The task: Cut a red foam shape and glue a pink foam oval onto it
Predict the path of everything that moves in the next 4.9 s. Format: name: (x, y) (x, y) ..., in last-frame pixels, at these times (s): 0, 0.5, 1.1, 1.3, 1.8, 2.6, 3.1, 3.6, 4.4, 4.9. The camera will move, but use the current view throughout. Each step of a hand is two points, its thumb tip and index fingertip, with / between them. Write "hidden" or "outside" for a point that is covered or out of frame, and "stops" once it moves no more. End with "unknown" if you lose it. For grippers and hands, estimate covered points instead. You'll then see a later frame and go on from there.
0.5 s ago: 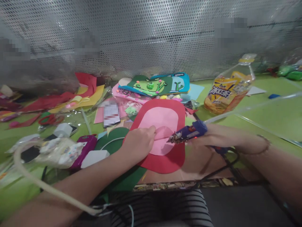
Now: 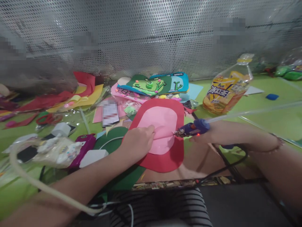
blue hot glue gun: (194, 129) (194, 127) (194, 125) (197, 118) (196, 107) (189, 110) (190, 111) (190, 111) (201, 127) (195, 133)
left hand: (152, 134)/(150, 136) (153, 134)/(151, 136) (153, 133)/(151, 137) (156, 135)/(151, 140) (172, 164)/(176, 141) unknown

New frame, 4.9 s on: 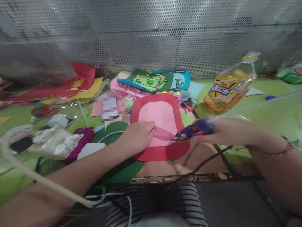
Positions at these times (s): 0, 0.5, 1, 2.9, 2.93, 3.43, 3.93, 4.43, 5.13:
blue hot glue gun: (196, 129) (188, 131) (181, 132) hidden hidden (195, 112) (208, 97) (209, 95) (206, 97)
left hand: (154, 129)/(151, 135) (152, 128)/(150, 134) (152, 128)/(151, 135) (152, 133)/(151, 139) (152, 134)/(151, 140) (156, 139)/(157, 138) (168, 151)/(168, 127) (169, 161)/(169, 135) (156, 145)/(157, 131)

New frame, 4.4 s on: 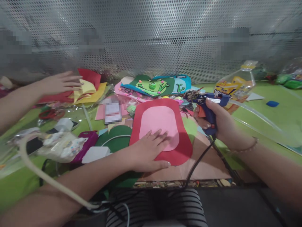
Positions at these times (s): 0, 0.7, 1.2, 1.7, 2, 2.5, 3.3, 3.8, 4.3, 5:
blue hot glue gun: (210, 101) (206, 103) (205, 103) (204, 104) (210, 109) (195, 121) (177, 134) (178, 134) (190, 132) (189, 130)
red rounded foam sheet: (160, 132) (160, 132) (162, 133) (163, 135) (153, 132) stops
pink foam oval: (159, 128) (159, 128) (160, 129) (160, 130) (153, 128) (150, 125) (152, 125) stops
left hand: (171, 166)/(171, 140) (159, 149)/(159, 135) (154, 147)/(156, 145) (152, 141)/(151, 145) (155, 135)/(152, 139) (148, 133)/(149, 138) (147, 134)/(153, 137) (146, 134)/(153, 136) (145, 135)/(152, 137) (147, 134)/(151, 138)
right hand: (204, 100)/(197, 113) (202, 102)/(196, 115) (201, 103)/(196, 116) (201, 104)/(195, 118) (209, 113)/(202, 127) unknown

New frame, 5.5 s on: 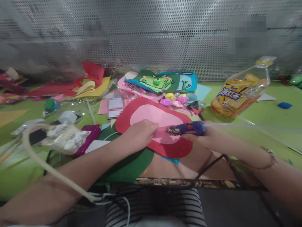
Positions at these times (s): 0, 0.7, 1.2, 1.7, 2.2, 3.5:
blue hot glue gun: (189, 129) (198, 128) (196, 133) (187, 132) (194, 133) (218, 102)
left hand: (149, 131)/(153, 135) (149, 132)/(153, 135) (149, 131)/(154, 134) (149, 131)/(154, 132) (149, 130)/(154, 132) (165, 149)/(170, 134)
right hand: (185, 134)/(185, 136) (191, 133)/(193, 135) (191, 139)/(187, 139) (182, 138)/(177, 136) (189, 141)/(186, 139) (208, 100)/(205, 112)

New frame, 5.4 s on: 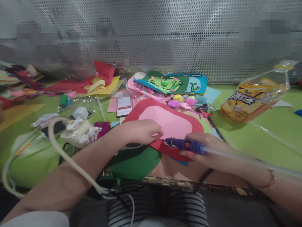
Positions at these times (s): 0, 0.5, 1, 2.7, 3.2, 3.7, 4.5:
blue hot glue gun: (186, 145) (190, 144) (194, 143) (192, 145) hidden hidden (194, 145)
red rounded foam sheet: hidden (164, 127) (167, 127) (173, 126) (173, 126) (177, 128) (179, 129)
pink foam oval: hidden (165, 124) (168, 123) (174, 123) (175, 123) (178, 125) (179, 125)

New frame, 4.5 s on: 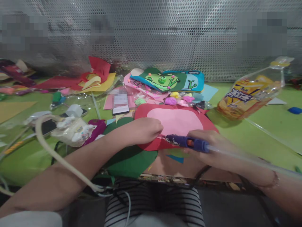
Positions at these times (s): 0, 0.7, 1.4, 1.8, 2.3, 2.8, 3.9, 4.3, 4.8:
blue hot glue gun: (190, 143) (185, 145) (195, 141) (197, 137) (199, 135) (202, 131) (205, 130) (211, 121) (210, 116)
red rounded foam sheet: (175, 126) (176, 128) (176, 128) (175, 127) (174, 126) (169, 121) stops
pink foam oval: (175, 122) (176, 123) (176, 123) (175, 123) (174, 122) (170, 118) stops
left hand: (158, 133)/(156, 137) (160, 134)/(159, 139) (160, 134)/(158, 140) (159, 133)/(156, 138) (158, 133)/(155, 138) (149, 127)/(148, 131) (147, 128)/(148, 131) (151, 127)/(150, 131) (169, 147)/(174, 135)
right hand: (185, 149)/(191, 149) (181, 152)/(190, 151) (190, 147)/(197, 146) (190, 141)/(196, 142) (189, 141)/(195, 141) (194, 136)/(199, 137) (200, 134)/(202, 136) (203, 125)/(200, 122) (199, 120)/(195, 120)

